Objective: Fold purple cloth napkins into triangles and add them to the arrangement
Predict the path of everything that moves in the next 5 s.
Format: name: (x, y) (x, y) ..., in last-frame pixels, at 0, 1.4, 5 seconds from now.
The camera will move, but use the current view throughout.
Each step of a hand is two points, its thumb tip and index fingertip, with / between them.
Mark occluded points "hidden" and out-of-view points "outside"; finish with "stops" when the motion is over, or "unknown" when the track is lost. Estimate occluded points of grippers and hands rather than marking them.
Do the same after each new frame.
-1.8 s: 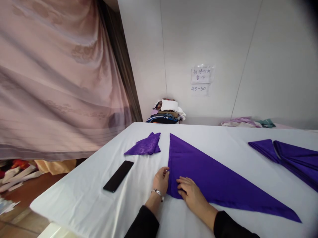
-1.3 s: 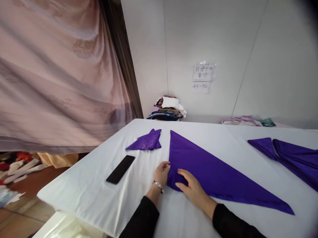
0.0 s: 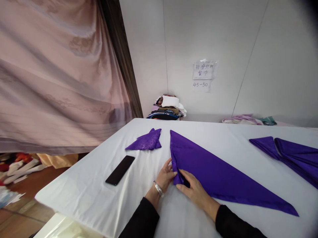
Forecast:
purple cloth napkin: (211, 173) (212, 174) (230, 188)
left hand: (178, 174)/(173, 158) (177, 177)/(174, 159) (167, 189)/(174, 190)
right hand: (179, 185)/(179, 170) (185, 173)/(181, 171) unknown

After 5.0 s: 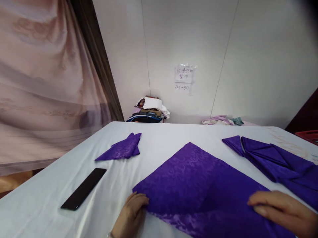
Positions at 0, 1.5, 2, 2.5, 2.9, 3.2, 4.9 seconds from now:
purple cloth napkin: (204, 192) (186, 180) (186, 180) (185, 177) (196, 170) (197, 169) (195, 167)

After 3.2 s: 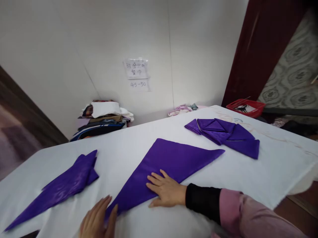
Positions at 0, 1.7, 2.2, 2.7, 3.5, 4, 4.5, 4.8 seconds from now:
right hand: (150, 208)/(145, 184) (215, 163)/(211, 151) unknown

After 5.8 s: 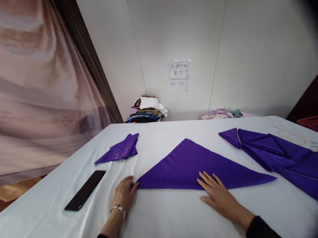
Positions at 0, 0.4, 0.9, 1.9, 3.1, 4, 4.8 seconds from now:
purple cloth napkin: (194, 167) (191, 170) (205, 169) (204, 163) (206, 164) stops
left hand: (137, 183)/(135, 187) (136, 183)/(131, 191) (181, 172)/(181, 166) (198, 188)/(204, 179) (201, 187)/(204, 179) (202, 188)/(204, 183) (203, 188)/(204, 187)
right hand: (202, 197)/(196, 180) (199, 198)/(193, 182) (174, 192)/(178, 164) (246, 167)/(247, 166) (267, 167)/(266, 161) (271, 171)/(268, 165) (272, 175)/(267, 171)

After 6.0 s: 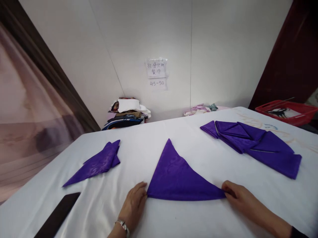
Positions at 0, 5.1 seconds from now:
purple cloth napkin: (176, 178) (184, 185)
left hand: (144, 194)/(147, 195) (172, 146)/(165, 141)

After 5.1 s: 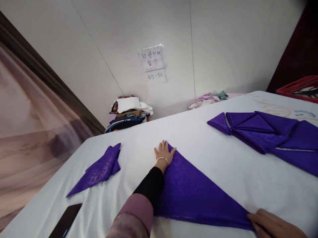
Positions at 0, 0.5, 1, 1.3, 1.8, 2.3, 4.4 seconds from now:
purple cloth napkin: (191, 193) (192, 192) (196, 193) (190, 191) (192, 196) (178, 194) (177, 177)
left hand: (175, 148)/(167, 142) (174, 148)/(165, 142) (185, 175)/(176, 160) (169, 183)/(162, 169) (173, 227)/(174, 202) (169, 227)/(171, 218) unknown

